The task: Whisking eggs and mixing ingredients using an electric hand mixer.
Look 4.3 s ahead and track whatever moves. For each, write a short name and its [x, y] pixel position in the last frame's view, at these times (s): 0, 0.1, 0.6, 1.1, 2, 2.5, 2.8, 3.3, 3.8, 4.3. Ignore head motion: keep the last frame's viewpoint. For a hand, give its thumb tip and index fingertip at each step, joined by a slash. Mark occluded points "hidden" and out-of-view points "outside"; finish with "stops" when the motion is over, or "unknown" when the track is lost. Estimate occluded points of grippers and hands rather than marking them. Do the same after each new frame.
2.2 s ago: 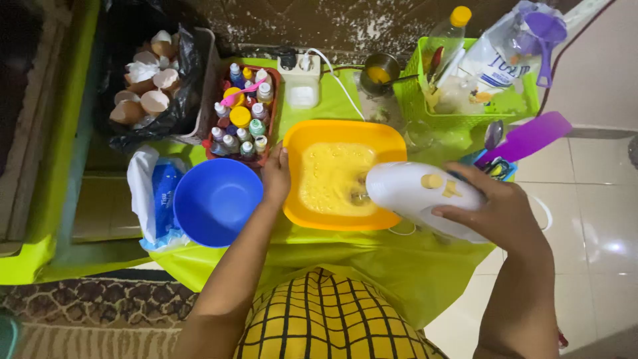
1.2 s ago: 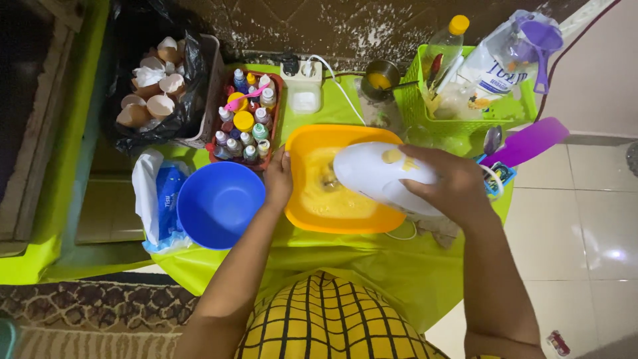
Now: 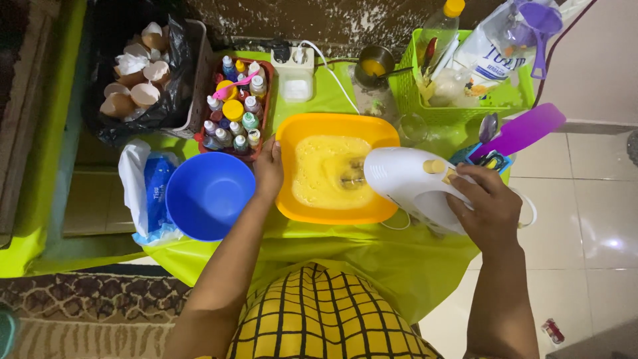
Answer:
white electric hand mixer: [415, 182] [413, 181] [415, 183] [414, 191] [424, 191] stops
right hand: [449, 194]/[454, 179] [447, 194]/[452, 179] [445, 191]/[457, 170] [444, 201]/[447, 176] [443, 207]/[461, 186] [442, 206]/[460, 183] [445, 213]/[452, 177] [471, 214]/[457, 171] [469, 114]/[472, 103] [456, 109]/[460, 101]

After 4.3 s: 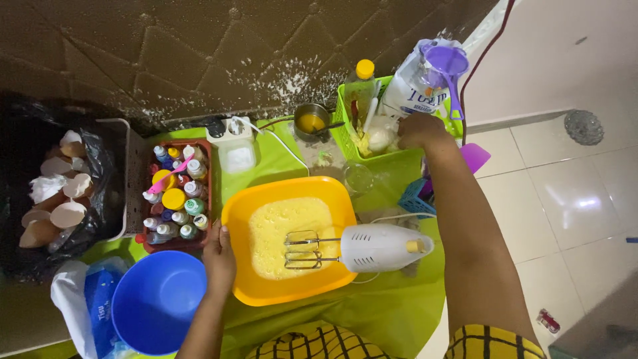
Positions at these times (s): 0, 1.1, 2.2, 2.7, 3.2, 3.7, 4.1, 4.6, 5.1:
small clear bag of yellow paste: [384, 128] [393, 147] [262, 237] [259, 237] [261, 235] [262, 235] [259, 244] [250, 253] [249, 250]
small clear bag of white powder: [378, 141] hidden [380, 145] [408, 128] [419, 135] [427, 134] stops
left hand: [222, 227]/[223, 218] [246, 227]/[233, 205] [247, 224]/[267, 224] [255, 230]/[264, 223] [246, 225]/[263, 226] [258, 228]/[268, 229] [259, 238]/[268, 239] [247, 249]/[256, 244] [250, 246]/[257, 239]
right hand: [402, 146]/[405, 135] [408, 131]/[416, 128] [372, 142]/[397, 135] [432, 104]/[446, 111] [443, 119]/[443, 122] [444, 121]/[444, 130] [461, 203]/[464, 201] [456, 196]/[457, 200] [439, 208]/[443, 199]

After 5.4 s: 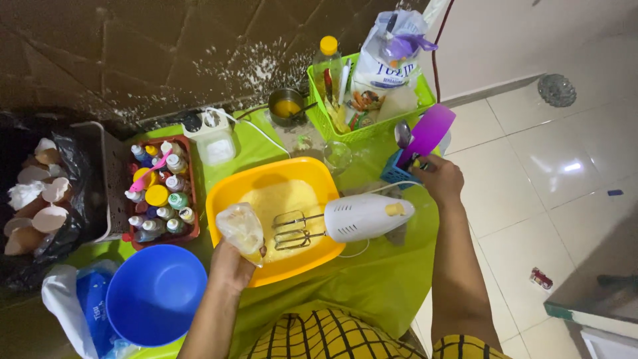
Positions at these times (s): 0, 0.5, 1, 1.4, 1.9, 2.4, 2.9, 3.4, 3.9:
small clear bag of yellow paste: [241, 230] [249, 229] [265, 247] [280, 262] [288, 251] [294, 264] [281, 270] [263, 242] [265, 259]
yellow plastic measuring spoon: [420, 163] [478, 158] [324, 231] [307, 242] [327, 238] [329, 240] [323, 243] [331, 227] [304, 268]
left hand: [239, 223]/[249, 220] [245, 224]/[253, 217] [241, 238]/[244, 212] [239, 245]/[251, 225] [249, 247]/[253, 251] [261, 249]/[274, 268] [218, 250]/[256, 258] [227, 235]/[256, 228] [253, 257]/[242, 231]
right hand: [412, 172]/[419, 163] [520, 160]/[507, 153] [320, 243]/[310, 227] [290, 254]/[286, 246] [314, 249]/[309, 242] [320, 242]/[316, 240] [311, 251]/[305, 245] [315, 249]/[310, 224] [315, 280]/[308, 271]

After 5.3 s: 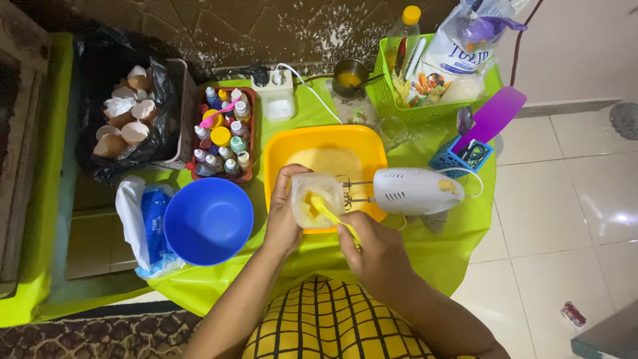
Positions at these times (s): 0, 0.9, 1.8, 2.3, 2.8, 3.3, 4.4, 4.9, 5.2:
small clear bag of yellow paste: [316, 201] [322, 204] [311, 200] [308, 204] [304, 201] [305, 204] [326, 191] [316, 199] [325, 201]
yellow plastic measuring spoon: [333, 217] [338, 210] [322, 222] [312, 224] [329, 220] [323, 233] [333, 212] [349, 211] [346, 213]
left hand: [311, 189]/[306, 175] [319, 187]/[322, 186] [307, 190]/[310, 181] [294, 174]/[301, 191] [292, 169]/[299, 189] [276, 165]/[293, 185] [325, 204]/[325, 173] [320, 220]/[319, 194] [330, 218]/[329, 192]
right hand: [343, 231]/[341, 222] [346, 215]/[344, 207] [338, 237]/[338, 228] [322, 234]/[315, 232] [338, 222]/[336, 217] [325, 232]/[323, 228] [343, 214]/[342, 211] [363, 214]/[363, 212] [352, 218]/[351, 215]

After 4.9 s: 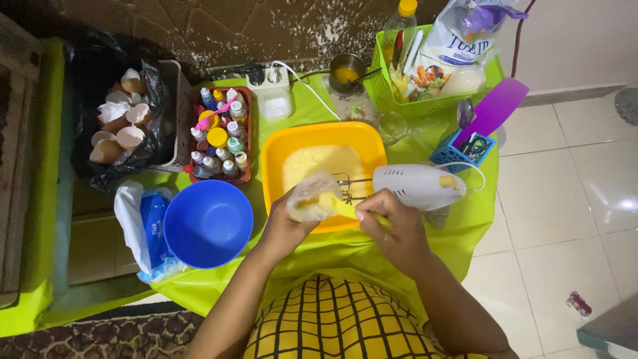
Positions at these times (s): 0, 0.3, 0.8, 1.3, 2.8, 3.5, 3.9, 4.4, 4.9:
small clear bag of yellow paste: [313, 197] [322, 199] [314, 192] [323, 206] [301, 195] [317, 214] [323, 208] [326, 218] [306, 200]
yellow plastic measuring spoon: [346, 209] [343, 211] [339, 215] [333, 226] [354, 210] [361, 217] [341, 239] [339, 228] [374, 191]
left hand: [318, 218]/[317, 193] [327, 217]/[325, 190] [320, 216]/[318, 198] [323, 216]/[323, 191] [316, 208]/[311, 196] [336, 217]/[334, 190] [329, 215]/[335, 189] [341, 219]/[338, 197] [317, 200]/[309, 184]
right hand: [360, 212]/[360, 210] [349, 216]/[347, 213] [352, 218]/[352, 213] [337, 228]/[336, 228] [367, 212]/[364, 207] [373, 223]/[368, 217] [360, 250]/[358, 242] [344, 226]/[337, 231] [383, 197]/[373, 192]

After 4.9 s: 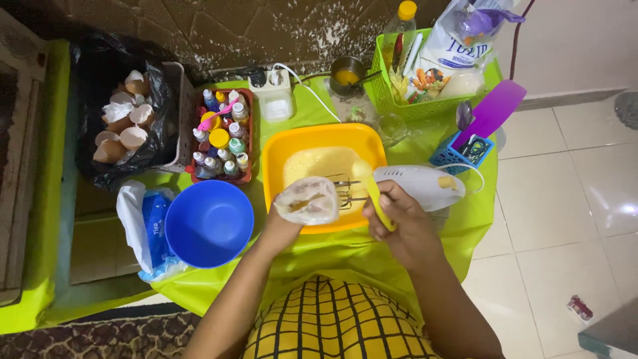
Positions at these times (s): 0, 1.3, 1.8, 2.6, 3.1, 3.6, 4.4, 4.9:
small clear bag of yellow paste: [307, 201] [341, 121] [406, 90] [438, 86] [426, 91] stops
yellow plastic measuring spoon: [375, 192] [419, 177] [470, 151] [480, 138] [459, 145] [333, 168] [329, 195] [327, 197]
left hand: [318, 201]/[311, 185] [337, 127]/[335, 117] [397, 97]/[399, 76] [420, 86]/[431, 72] [419, 107]/[419, 105] [333, 187]/[337, 184] [324, 209]/[325, 201] [321, 210]/[319, 204]
right hand: [384, 198]/[373, 193] [408, 193]/[405, 176] [462, 163]/[459, 146] [478, 142]/[469, 132] [456, 151]/[454, 137] [369, 185]/[361, 158] [352, 214]/[335, 181] [363, 213]/[334, 184]

